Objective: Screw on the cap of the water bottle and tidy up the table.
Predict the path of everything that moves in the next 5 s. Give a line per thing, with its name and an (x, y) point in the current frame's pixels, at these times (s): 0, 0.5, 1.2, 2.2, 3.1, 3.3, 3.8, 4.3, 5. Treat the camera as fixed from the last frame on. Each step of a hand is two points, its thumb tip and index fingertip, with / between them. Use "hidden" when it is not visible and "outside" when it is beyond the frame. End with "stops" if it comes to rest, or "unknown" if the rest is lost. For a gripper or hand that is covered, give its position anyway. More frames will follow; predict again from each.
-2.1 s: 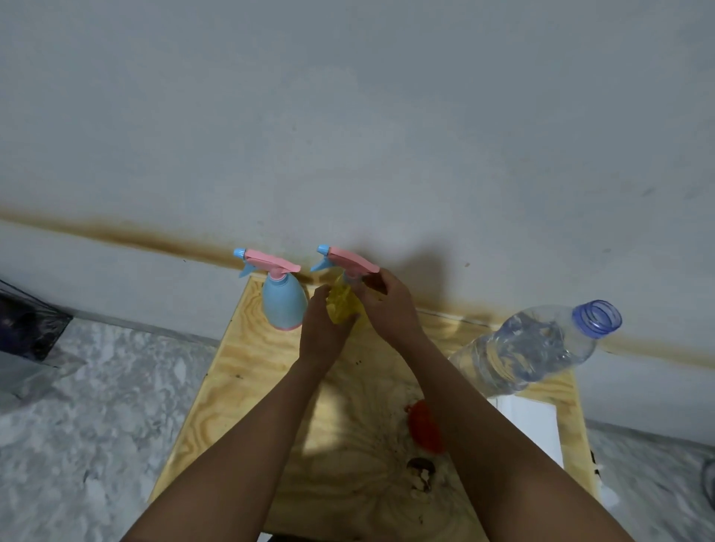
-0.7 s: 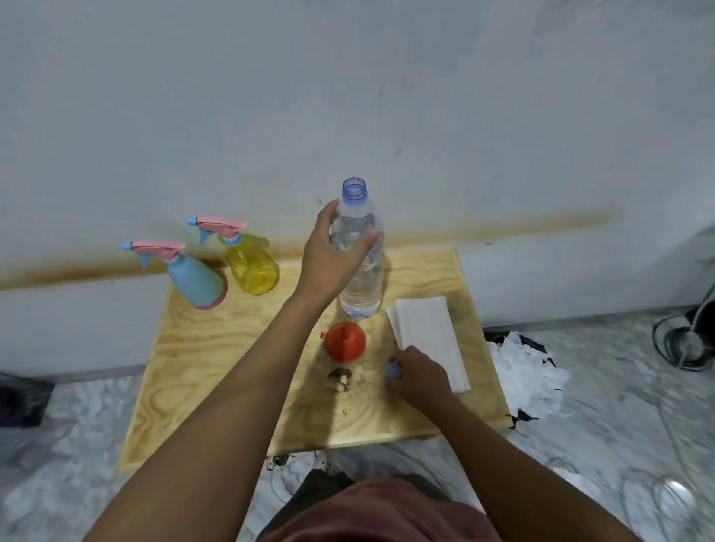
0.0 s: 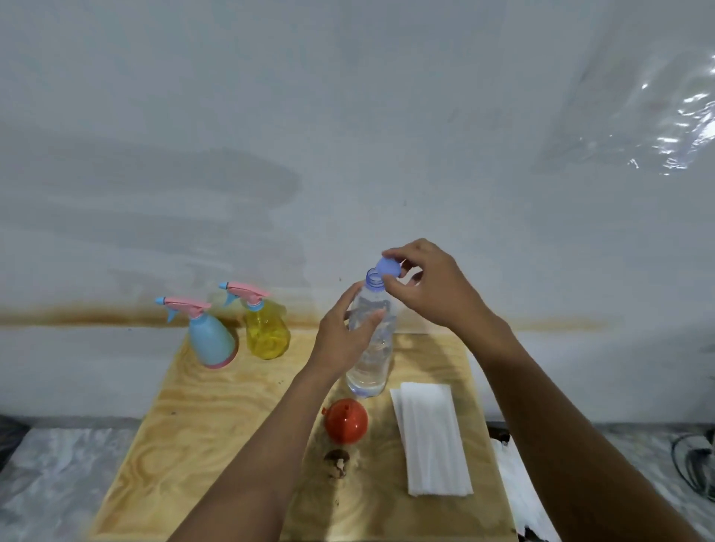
clear plastic water bottle: (371, 341) (371, 340) (370, 339) (369, 342) (369, 340) (369, 340) (370, 336) (371, 335) (362, 303)
blue bottle cap: (388, 268) (377, 273) (377, 275) (376, 279) (376, 277) (375, 275) (376, 278) (377, 280) (368, 248)
red funnel: (346, 420) (346, 420) (346, 420) (346, 420) (346, 420) (346, 420) (346, 420) (349, 419) (314, 348)
left hand: (381, 309)/(363, 282) (384, 308)/(364, 280) (383, 306)/(363, 279) (382, 309)/(363, 282) (381, 311)/(362, 282) (381, 310)/(362, 279) (358, 350)/(332, 318) (349, 419)/(344, 401) (313, 344)/(309, 336)
right hand: (385, 278)/(381, 255) (365, 278)/(381, 268) (378, 275)/(364, 265) (370, 284)/(361, 266) (367, 284)/(371, 270) (360, 278)/(377, 275) (378, 315)/(393, 294) (352, 347)/(379, 304) (346, 307)/(372, 283)

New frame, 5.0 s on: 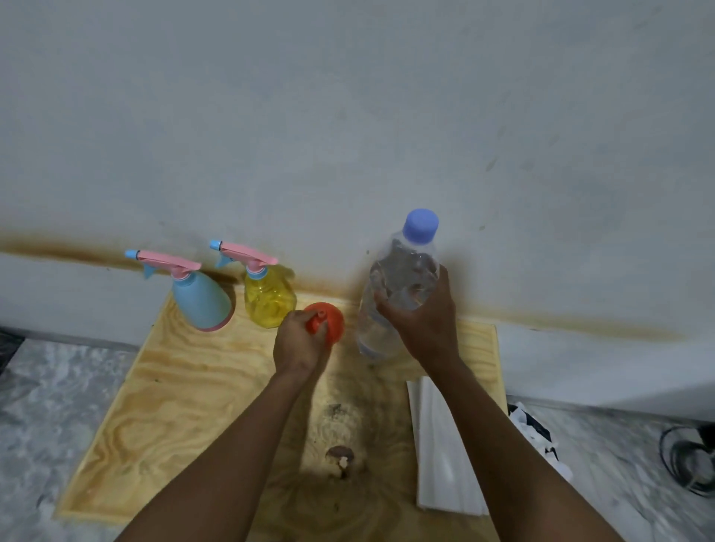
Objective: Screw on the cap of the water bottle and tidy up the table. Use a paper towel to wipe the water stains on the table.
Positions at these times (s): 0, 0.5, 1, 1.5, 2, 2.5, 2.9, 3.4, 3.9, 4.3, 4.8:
clear plastic water bottle: (397, 294) (379, 277) stops
blue bottle cap: (420, 225) (396, 215) stops
white paper towel sheet: (446, 451) (446, 451) (446, 451) (446, 451) (446, 451) (446, 451) (457, 441) (478, 445) (511, 468) (527, 479) (502, 452)
left hand: (324, 322)/(320, 311) (324, 316)/(327, 308) (335, 346)/(316, 320) (388, 474)/(371, 426) (388, 475)/(368, 425) (388, 474)/(370, 423) (430, 498)/(428, 456) (445, 505)/(439, 453) (428, 495)/(424, 452) (432, 499)/(424, 453) (444, 485)/(431, 460)
right hand: (376, 298)/(413, 268) (357, 283)/(399, 249) (379, 305)/(414, 271) (439, 460)/(456, 444) (451, 453)/(447, 453) (443, 449)/(441, 449) (468, 450)/(466, 448) (515, 458)/(510, 459) (559, 458)/(556, 462) (584, 443)/(583, 452) (544, 432)/(540, 438)

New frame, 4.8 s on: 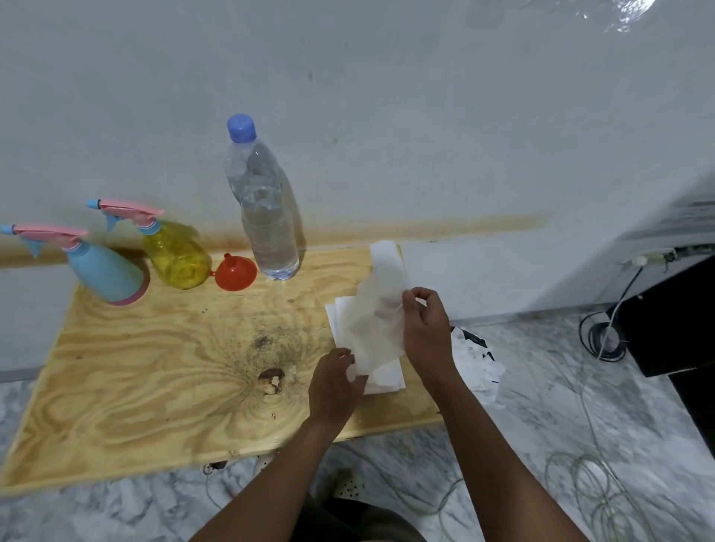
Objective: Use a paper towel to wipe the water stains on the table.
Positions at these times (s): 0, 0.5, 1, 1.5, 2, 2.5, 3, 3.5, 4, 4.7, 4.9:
white paper towel sheet: (378, 313) (383, 313) (325, 322) (201, 347) (150, 335) (154, 314) (130, 321) (111, 323) (142, 339) (129, 322) (142, 313)
left hand: (364, 374)/(353, 359) (356, 379)/(344, 356) (332, 368)/(312, 314) (224, 359)/(224, 336) (131, 381)/(81, 359) (124, 396)/(83, 362) stops
right hand: (407, 289)/(404, 294) (421, 268)/(423, 268) (344, 268)/(347, 243) (209, 320)/(199, 311) (165, 318)/(157, 303) (135, 352)/(135, 328) (134, 348)/(125, 347) (114, 365)/(94, 350) (143, 370)/(128, 357) (142, 342)/(123, 330) (151, 343)/(136, 328)

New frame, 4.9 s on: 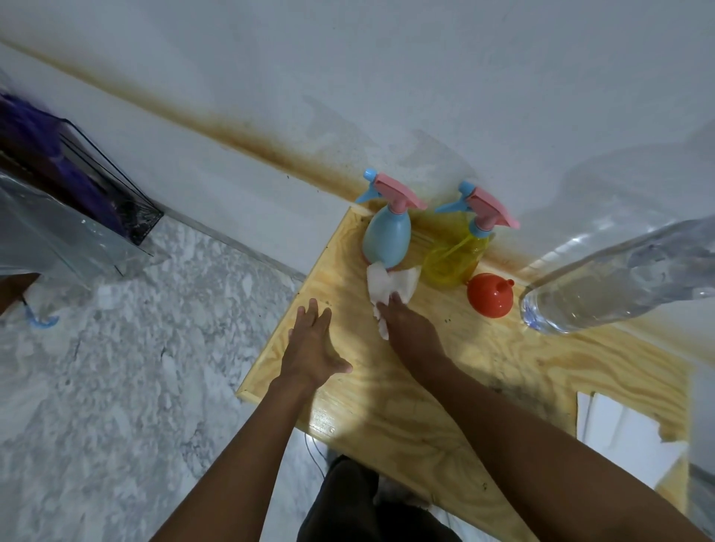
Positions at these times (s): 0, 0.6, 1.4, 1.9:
white paper towel sheet: (390, 289) (423, 372) outside outside
left hand: (353, 366)/(324, 306) (361, 358)/(341, 326) (657, 503)/(646, 446) (654, 491)/(634, 443)
right hand: (387, 324)/(377, 299) (435, 353)/(421, 345) outside outside

